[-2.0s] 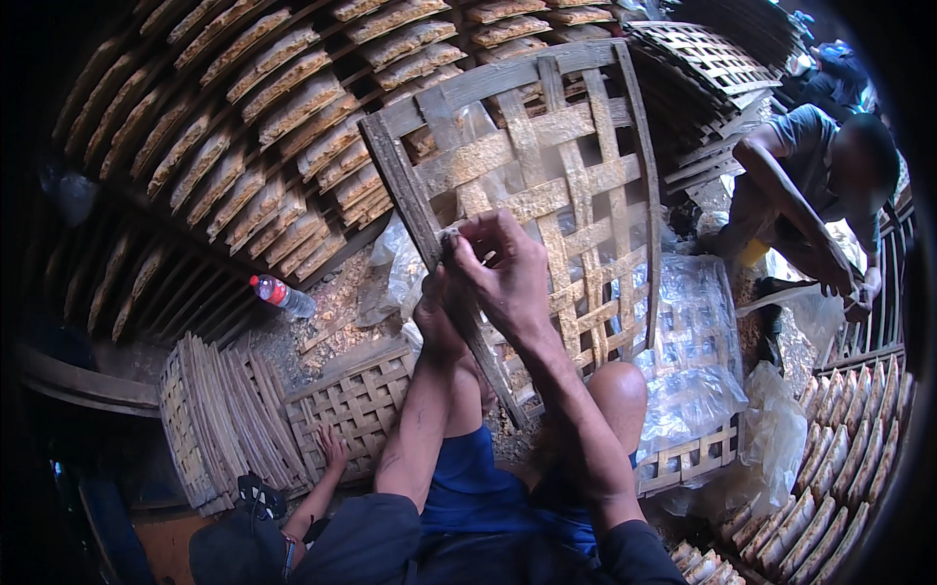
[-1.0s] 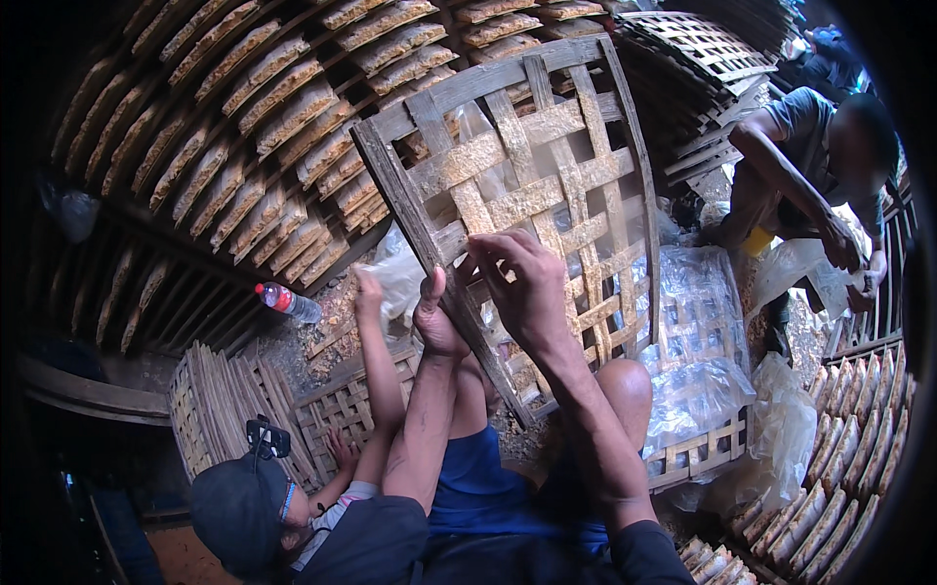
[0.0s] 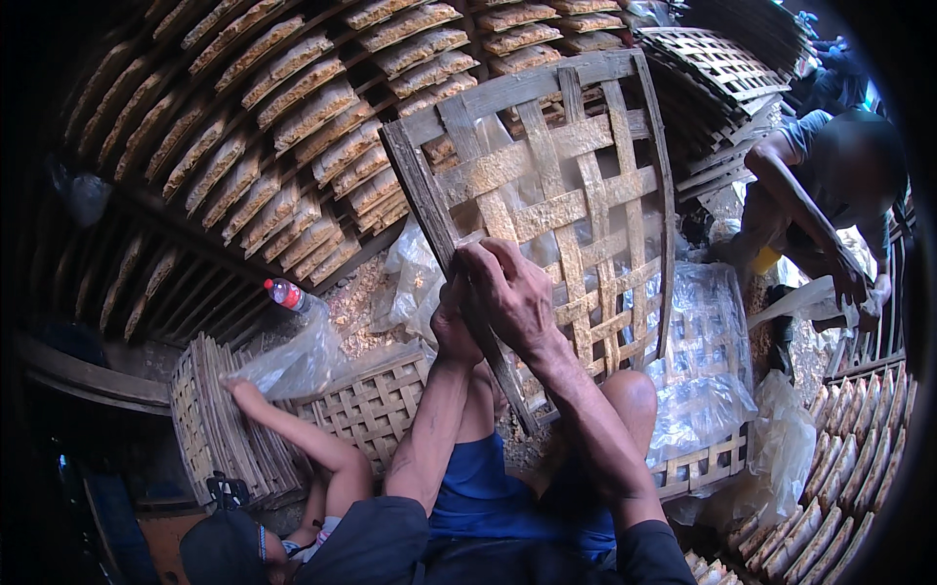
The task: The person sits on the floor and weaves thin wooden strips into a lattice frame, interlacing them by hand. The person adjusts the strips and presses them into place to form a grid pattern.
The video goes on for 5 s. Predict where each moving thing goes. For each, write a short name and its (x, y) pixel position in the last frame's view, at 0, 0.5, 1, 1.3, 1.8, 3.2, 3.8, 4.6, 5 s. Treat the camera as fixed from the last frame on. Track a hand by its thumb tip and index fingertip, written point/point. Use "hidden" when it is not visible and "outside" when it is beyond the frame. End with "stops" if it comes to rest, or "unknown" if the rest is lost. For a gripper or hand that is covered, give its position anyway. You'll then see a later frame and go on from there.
woven bamboo lattice tray with plastic lining: (550, 221) (560, 219) (564, 221) (565, 222) (573, 227) (581, 231) (569, 227) (544, 224) (546, 220)
left hand: (447, 280)/(469, 250) (457, 276)/(471, 260) (461, 279)/(475, 255) (462, 280)/(477, 256) (470, 278)/(488, 261) (478, 285)/(499, 266) (470, 278)/(498, 249) (423, 274)/(484, 245) (424, 275)/(481, 254)
right hand: (469, 270)/(467, 246) (440, 181)/(441, 161) (447, 156)/(452, 150) (439, 165)/(447, 156) (474, 160)/(473, 140) (471, 182)/(476, 167) (510, 260)/(504, 236) (496, 327)/(492, 311) (465, 302)/(470, 282)

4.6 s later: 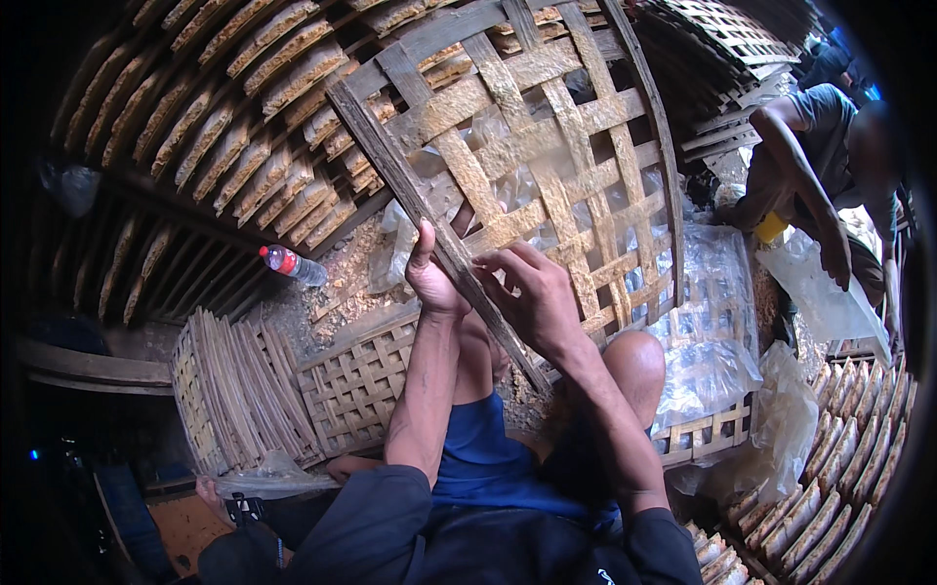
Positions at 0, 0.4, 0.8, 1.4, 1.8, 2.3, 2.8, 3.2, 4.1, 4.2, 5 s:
left hand: (409, 224)/(474, 195) (411, 226)/(471, 203) (418, 227)/(480, 212) (418, 227)/(490, 217) (417, 226)/(472, 204) (424, 227)/(482, 192) (418, 224)/(451, 189) (421, 226)/(442, 190) (424, 225)/(450, 191) (424, 228)/(459, 196) (433, 228)/(475, 188)
right hand: (487, 278)/(481, 261) (453, 252)/(457, 230) (460, 233)/(464, 224) (470, 245)/(470, 237) (483, 266)/(481, 247) (500, 286)/(508, 275) (492, 296)/(491, 278) (491, 293)/(489, 280) (479, 282)/(483, 264) (478, 269)/(482, 253) (476, 197)/(479, 178)

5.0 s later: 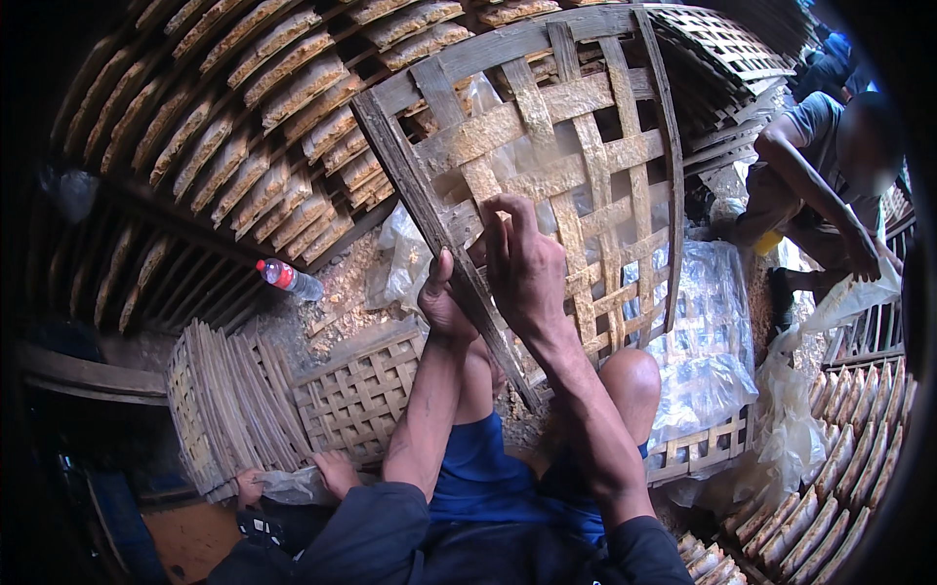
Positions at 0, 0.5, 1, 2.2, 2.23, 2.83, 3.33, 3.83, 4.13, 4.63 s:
woven bamboo lattice tray with plastic lining: (543, 181) (534, 191) (543, 191) (531, 216) (532, 217) (526, 210) stops
left hand: (436, 252)/(478, 211) (432, 250)/(466, 212) (426, 247)/(472, 215) (400, 247)/(417, 211) stops
right hand: (480, 222)/(483, 202) (529, 263)/(536, 253) (500, 267)/(493, 247) (512, 346)/(506, 334) (512, 348)/(506, 336) (496, 337)/(497, 323) (495, 330)/(498, 316) (507, 331)/(506, 319) (500, 332)/(497, 319) (495, 329)/(501, 322)

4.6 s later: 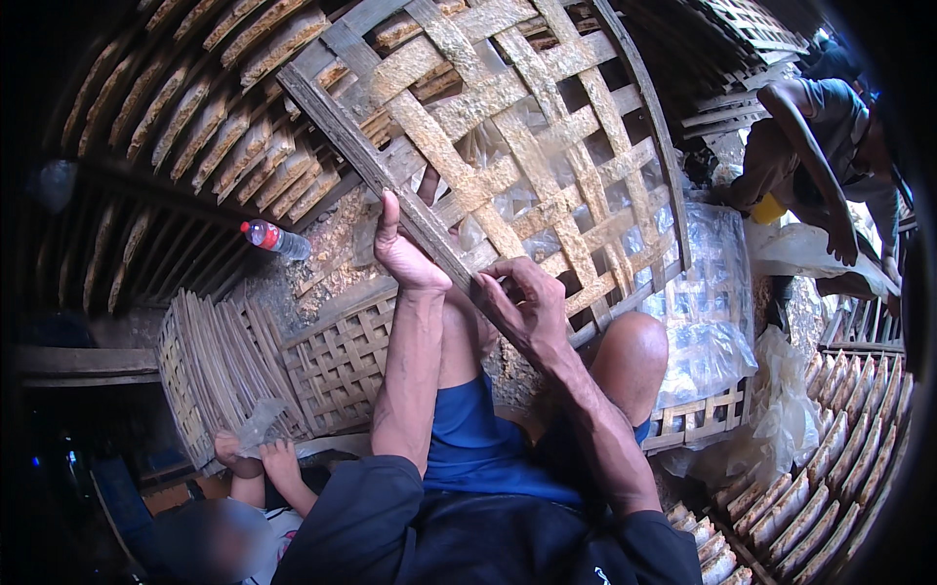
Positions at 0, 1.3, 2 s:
right hand: (483, 283)/(489, 275) (487, 286)/(492, 276) (500, 275)/(500, 260)

